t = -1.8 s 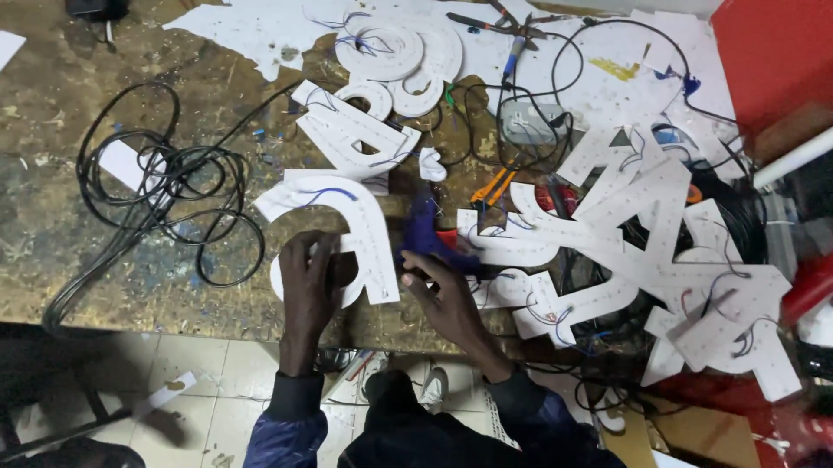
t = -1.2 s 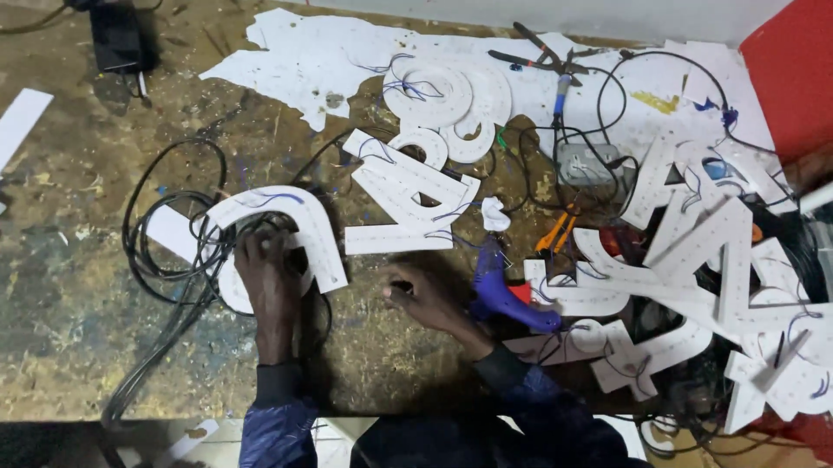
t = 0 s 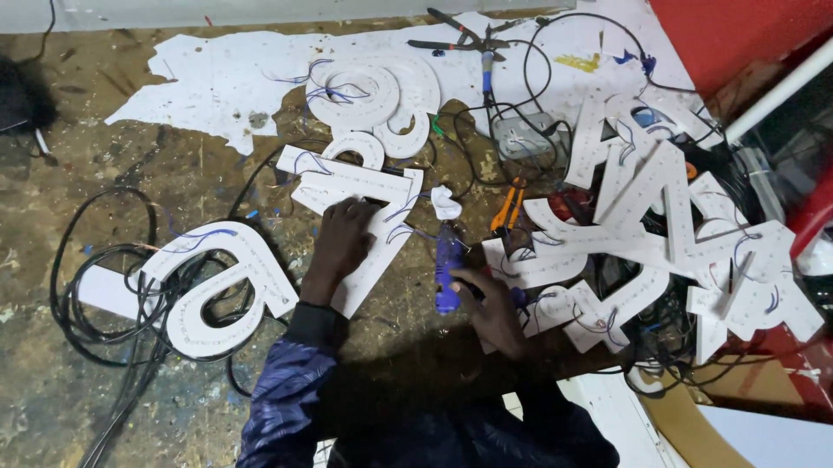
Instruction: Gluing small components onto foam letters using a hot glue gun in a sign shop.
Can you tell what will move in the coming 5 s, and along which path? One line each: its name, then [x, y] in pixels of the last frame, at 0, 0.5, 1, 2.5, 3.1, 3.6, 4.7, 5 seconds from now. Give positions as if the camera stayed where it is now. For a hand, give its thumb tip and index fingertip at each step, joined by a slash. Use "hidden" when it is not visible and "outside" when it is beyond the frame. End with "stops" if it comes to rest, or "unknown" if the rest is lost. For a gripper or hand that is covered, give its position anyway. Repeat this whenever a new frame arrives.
blue hot glue gun: [449, 270] [454, 275] [460, 275] [494, 262] [458, 275] stops
straight white foam letter I: [372, 269] [372, 269] [381, 270] [383, 282] [379, 274] stops
white foam letter D: [351, 202] [318, 207] stops
straight white foam letter I: [344, 175] [323, 184] stops
left hand: [373, 239]/[378, 210] [368, 238]/[362, 214] [394, 287]/[382, 254] [408, 294]/[382, 253] [383, 272]/[374, 261] [373, 272]/[376, 276] [369, 273]/[370, 277] [365, 267]/[374, 263]
right hand: [455, 285]/[448, 272] [451, 299]/[438, 285] [477, 306]/[470, 259] [491, 281]/[488, 263] [451, 296]/[459, 302] [451, 297]/[458, 301] stops

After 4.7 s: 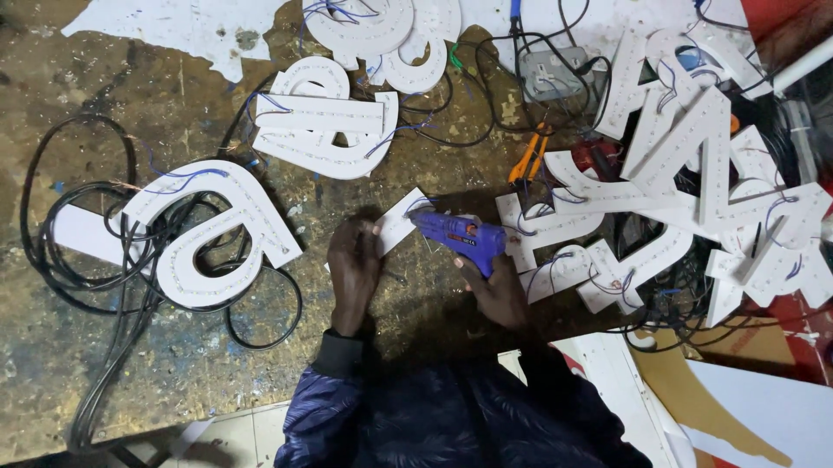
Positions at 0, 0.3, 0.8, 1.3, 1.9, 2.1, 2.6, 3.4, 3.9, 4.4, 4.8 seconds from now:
blue hot glue gun: [466, 238] [470, 239] [489, 225] [482, 223] [479, 223] [483, 230] [516, 231] [516, 226] [491, 255] [481, 270] [511, 276]
straight white foam letter I: [385, 231] [384, 230] [384, 232] [382, 233] [387, 232] [386, 234] [386, 241] [390, 235] [413, 242] [413, 237] [408, 224]
left hand: [374, 227]/[375, 231] [371, 221]/[380, 216] [382, 230]/[377, 238] [368, 226]/[373, 231] [375, 231]/[378, 233] [368, 227]/[376, 228] [319, 229]/[336, 254] [405, 268]/[379, 223] [431, 304]/[397, 241] [443, 301]/[405, 236] [435, 285]/[410, 243]
right hand: [461, 265]/[466, 261] [466, 262]/[472, 258] [483, 244]/[483, 256] [484, 248]/[488, 251] [476, 241]/[478, 255] [479, 250]/[481, 256] [513, 250]/[506, 261] [525, 251]/[523, 256] [489, 284]/[494, 283] [486, 305]/[488, 281] [510, 302]/[519, 298]

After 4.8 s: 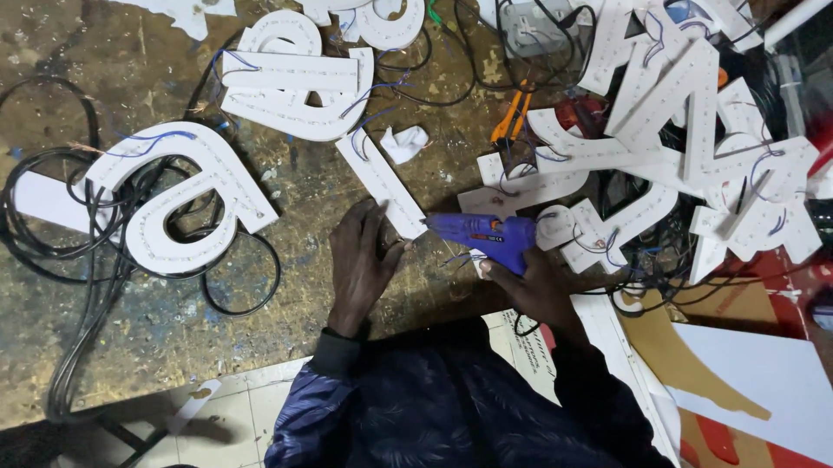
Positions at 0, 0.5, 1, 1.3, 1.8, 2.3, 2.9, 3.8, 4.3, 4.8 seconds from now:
blue hot glue gun: [489, 235] [483, 245] [480, 245] [500, 229] [540, 195] [562, 194] [594, 236] [574, 187] [503, 208] [492, 208]
straight white foam letter I: [383, 185] [383, 186] [383, 186] [383, 186] [383, 186] [390, 190] [411, 179] [471, 142] stops
crumpled white tissue: [404, 143] [404, 143] [404, 143] [404, 143] [404, 143] [404, 143] [404, 143] [506, 134] [455, 181] [326, 196]
left hand: [412, 247]/[385, 203] [400, 243]/[396, 230] [386, 238]/[396, 229] [369, 243]/[390, 224] [376, 227]/[374, 249] [394, 218]/[405, 194] [423, 201]/[415, 148] [423, 174]/[427, 153] [407, 177]/[406, 172] [296, 183]/[298, 176]
right hand: [488, 260]/[498, 258] [481, 272]/[491, 263] [476, 275]/[490, 266] [489, 256]/[506, 263] [525, 222]/[523, 226] [545, 219]/[536, 221] [586, 267]/[576, 268] [558, 212]/[551, 218] [489, 232]/[479, 233] [474, 227]/[460, 228]

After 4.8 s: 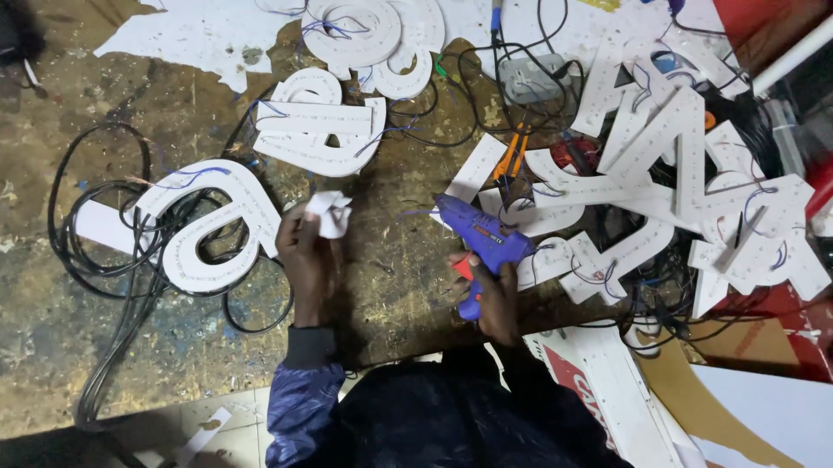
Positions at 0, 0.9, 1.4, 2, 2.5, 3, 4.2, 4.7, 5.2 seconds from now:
blue hot glue gun: [487, 238] [452, 262] [450, 288] [453, 262] [500, 257] [477, 226] [436, 232] [366, 275] [359, 256]
crumpled white tissue: [328, 213] [371, 229] [348, 233] [377, 239] [399, 239] [426, 245] [398, 247] [386, 243] [392, 240]
left hand: [311, 211]/[313, 206] [375, 226]/[373, 217] [354, 221]/[348, 217] [379, 229]/[372, 225] [399, 233]/[379, 220] [422, 254]/[413, 236] [363, 251]/[350, 231] [344, 270]/[334, 228] [396, 274]/[383, 227]
right hand: [470, 255]/[458, 255] [434, 289]/[429, 286] [428, 312]/[426, 318] [449, 288]/[444, 279] [472, 282]/[479, 270] [443, 257]/[458, 253] [418, 261]/[423, 249] [386, 275]/[382, 242] [403, 254]/[395, 257]

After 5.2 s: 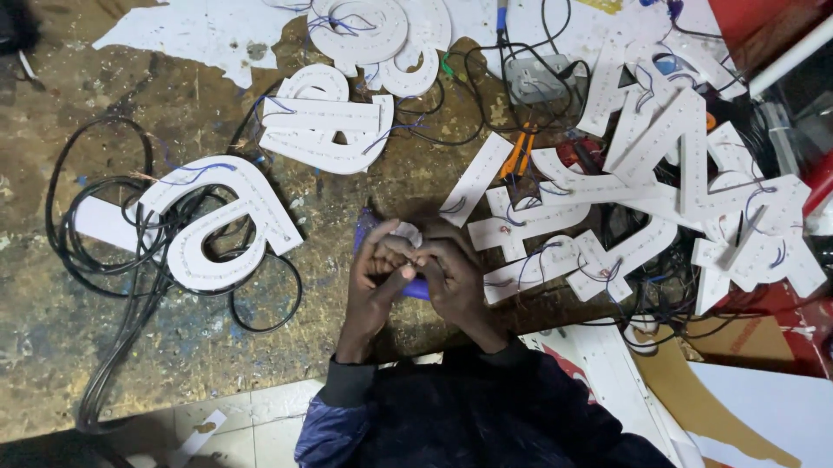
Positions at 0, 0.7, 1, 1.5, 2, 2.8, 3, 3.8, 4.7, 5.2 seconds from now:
left hand: [410, 269]/[396, 222] [384, 266]/[411, 225] [413, 257]/[437, 220] [427, 253]/[445, 227] [430, 253]/[433, 234] [440, 280]/[444, 236] [439, 274]/[441, 236] [444, 263]/[440, 236] [439, 267]/[439, 253] [434, 266]/[438, 238]
right hand: [418, 249]/[410, 252] [413, 257]/[404, 262] [477, 248]/[468, 252] [475, 252]/[466, 273] [449, 256]/[443, 247] [484, 247]/[474, 267] [461, 261]/[457, 262] [455, 255]/[449, 247] [470, 242]/[460, 260] [460, 259]/[451, 253]

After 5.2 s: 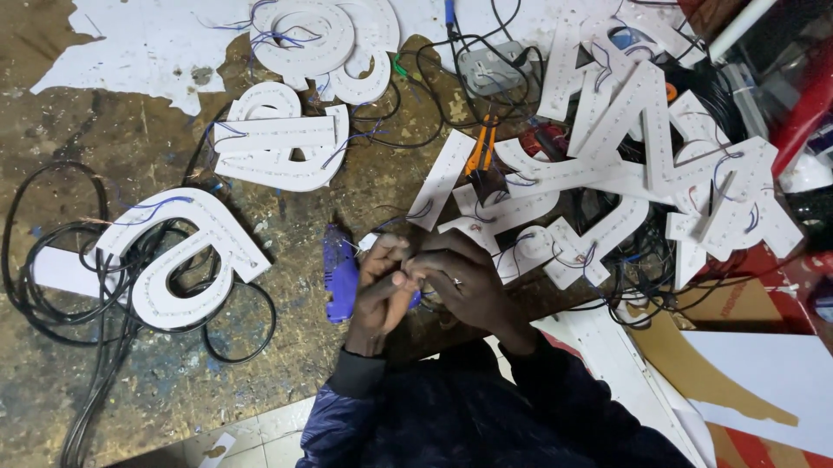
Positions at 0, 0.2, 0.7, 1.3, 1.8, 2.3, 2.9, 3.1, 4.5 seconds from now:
left hand: [400, 274]/[402, 245] [403, 275]/[410, 241] [403, 275]/[410, 236] [355, 257]/[364, 221] [376, 260]/[394, 223] [400, 248]/[419, 219] [381, 235]/[404, 214] [382, 238]/[405, 217] [400, 244]/[425, 219]
right hand: [416, 267]/[407, 262] [418, 262]/[406, 270] [423, 268]/[418, 266] [435, 273]/[431, 274] [409, 257]/[405, 254] [419, 242]/[410, 240] [408, 247]/[406, 244] [404, 248]/[400, 247] [428, 214]/[427, 214]

